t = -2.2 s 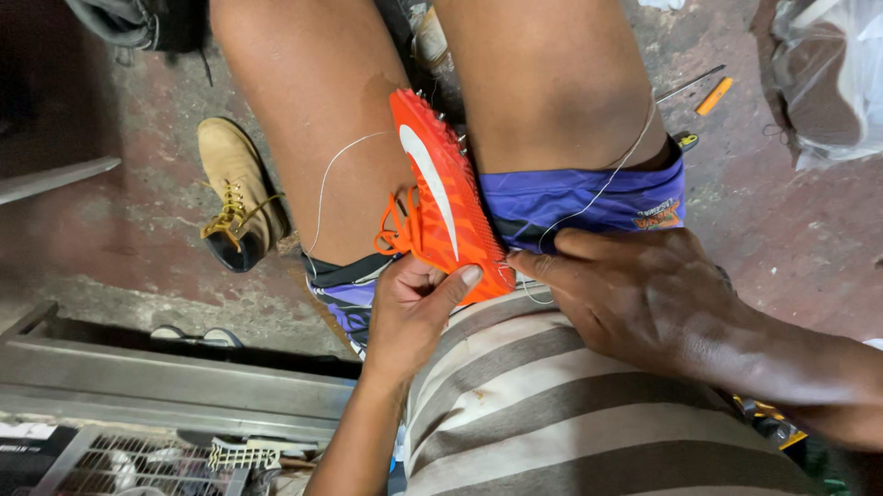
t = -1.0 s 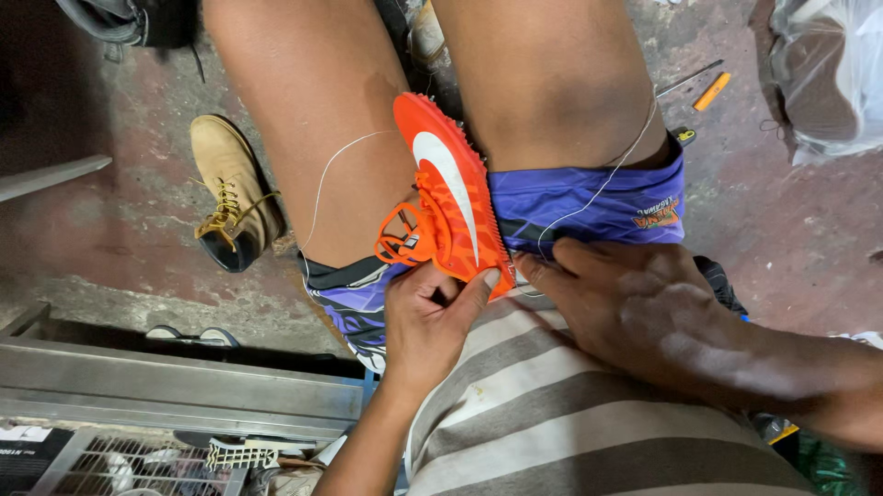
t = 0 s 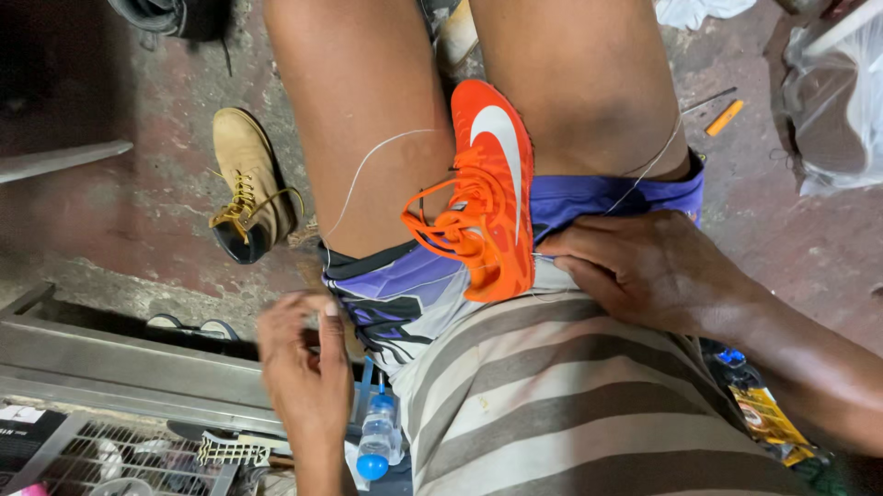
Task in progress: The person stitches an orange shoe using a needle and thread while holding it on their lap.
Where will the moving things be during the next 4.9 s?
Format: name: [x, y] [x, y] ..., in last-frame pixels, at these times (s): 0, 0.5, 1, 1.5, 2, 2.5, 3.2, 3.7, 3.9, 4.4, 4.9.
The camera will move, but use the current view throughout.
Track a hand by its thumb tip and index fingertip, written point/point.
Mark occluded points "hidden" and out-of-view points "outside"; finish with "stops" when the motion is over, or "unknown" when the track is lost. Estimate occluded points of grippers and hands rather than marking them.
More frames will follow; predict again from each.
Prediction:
orange spiked track shoe: [491, 193] [491, 193] [498, 198] [492, 201] [495, 196] [486, 196] [483, 189] [483, 184] [482, 183] [487, 179] [480, 176]
wooden-handled stitching awl: [541, 254] [554, 255] [556, 259] [547, 260] hidden hidden hidden [558, 265] [590, 279] [574, 263] [675, 263]
white sewing thread: [331, 231] [341, 224] [353, 219] [363, 229] [367, 218] [345, 220] [337, 232] [567, 241] [559, 249] [555, 259] [575, 261]
left hand: [331, 286]/[330, 287] [444, 292]/[439, 287] [493, 251]/[494, 246] [532, 244]/[504, 262] [543, 244]/[512, 258] [514, 253]/[489, 271] [524, 253]/[504, 258] [563, 219]/[518, 236] [558, 219]/[517, 240] [536, 242]/[499, 260] [520, 240]/[467, 251]
right hand: [569, 265]/[552, 245] [578, 265]/[563, 246] [582, 269]/[566, 252] [572, 269]/[553, 257] [571, 286]/[553, 257] [544, 272]/[575, 264] [547, 268]/[582, 257] [575, 274]/[546, 266] [565, 264]/[547, 287] [590, 281]/[588, 266] [638, 273]/[622, 255]

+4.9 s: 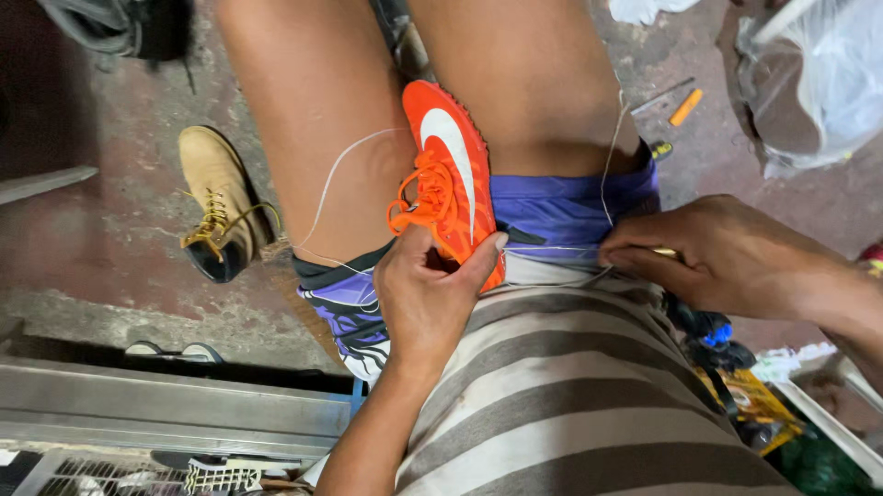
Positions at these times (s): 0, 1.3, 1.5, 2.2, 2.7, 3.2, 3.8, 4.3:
wooden-handled stitching awl: [648, 251] [563, 266] [578, 265] [562, 223] [552, 226] [554, 217] stops
white sewing thread: [552, 256] [540, 263] [537, 259] [516, 248] [508, 247] [504, 238] stops
left hand: [496, 239]/[445, 254] [521, 257]/[515, 241] [507, 253]/[503, 239] [510, 259]/[498, 230] [499, 245]/[493, 232] [492, 239]/[489, 227] [499, 242]/[495, 230] [505, 246]/[499, 230]
right hand: [613, 263]/[598, 247] [572, 269]/[561, 298] [588, 257]/[573, 276] [528, 245]/[535, 236] [521, 257]/[518, 221] [515, 244]/[525, 220] [519, 241]/[530, 215] [515, 243]/[534, 215]

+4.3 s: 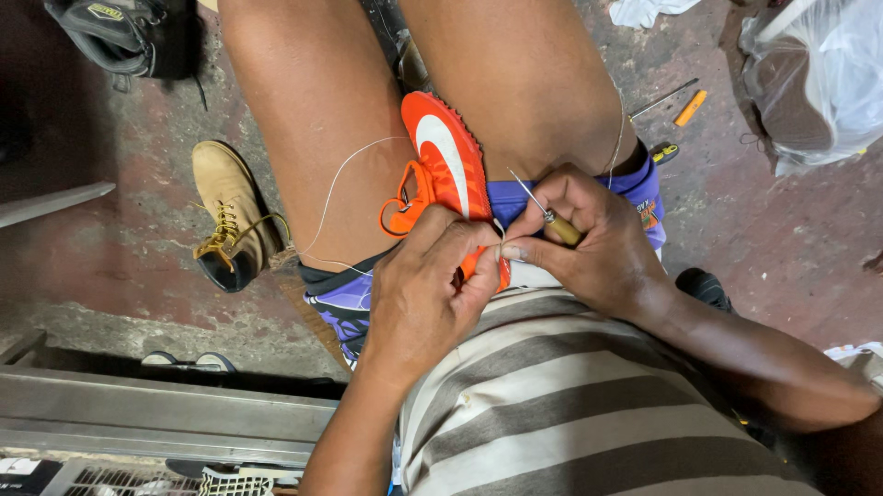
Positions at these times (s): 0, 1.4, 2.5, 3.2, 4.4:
right hand: [511, 245]/[530, 217] [507, 255]/[525, 231] [511, 237]/[518, 216] [531, 233]/[538, 214] [527, 246]/[533, 228]

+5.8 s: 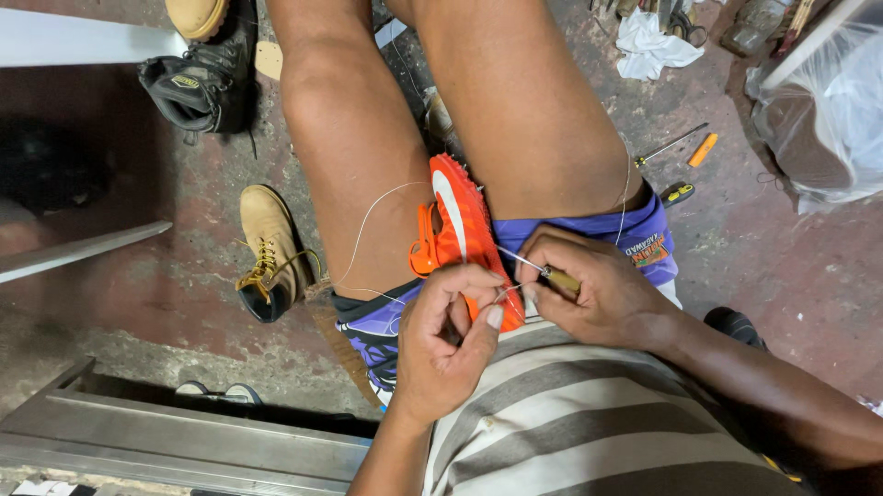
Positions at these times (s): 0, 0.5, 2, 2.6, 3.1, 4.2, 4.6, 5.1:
wooden-handled stitching awl: [549, 274] [587, 269] [580, 285] [557, 274] [545, 269] [550, 270] [559, 285] [597, 286]
white sewing thread: [513, 289] [556, 298] [522, 266] [534, 260] [404, 316] [528, 260] [524, 259] [545, 271]
left hand: [497, 310]/[491, 281] [526, 329]/[529, 256] [453, 313]/[452, 277] [454, 314]/[437, 329] [332, 325]/[323, 376] [482, 300]/[473, 267] [488, 289]/[466, 296] [491, 293]/[482, 278]
right hand: [531, 294]/[531, 280] [586, 301]/[582, 301] [571, 304]/[552, 263] [519, 315]/[520, 246] [515, 308]/[514, 244] [514, 312]/[510, 240] [544, 329]/[539, 218] [555, 315]/[540, 222]

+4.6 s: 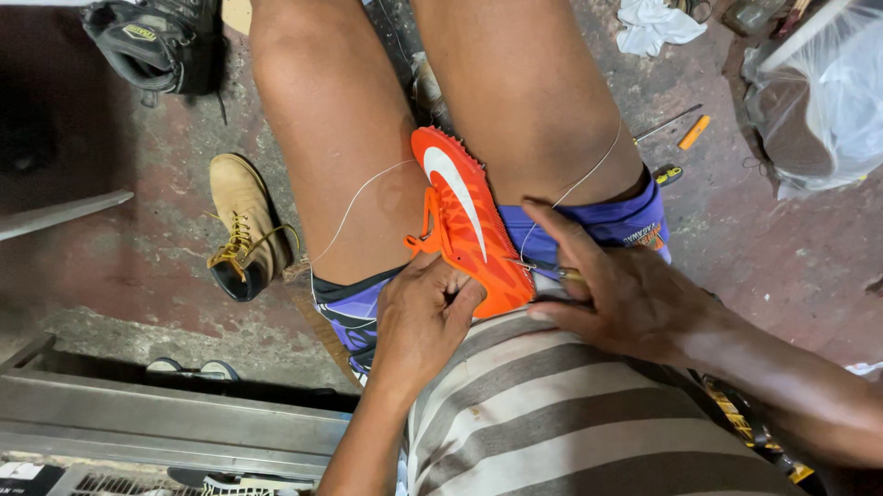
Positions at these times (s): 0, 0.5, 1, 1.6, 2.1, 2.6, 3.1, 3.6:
wooden-handled stitching awl: [560, 271] [601, 274] [549, 262] [614, 222] [593, 200] [580, 220] [565, 236] [585, 216]
white sewing thread: [526, 245] [546, 257] [538, 266] [555, 249] [544, 265] [598, 164] [596, 175] [618, 165]
left hand: [487, 277]/[463, 283] [490, 281]/[480, 264] [482, 278]/[450, 306] [485, 274]/[460, 301] [485, 291]/[462, 300] [498, 282]/[491, 273] [502, 286]/[480, 301] [496, 297]/[474, 302]
right hand: [544, 317]/[540, 201] [557, 304]/[542, 205] [513, 308]/[533, 246] [575, 241]/[585, 240] [578, 211]/[588, 236] [564, 225]/[572, 249] [540, 245]/[556, 263] [562, 203]/[572, 232]

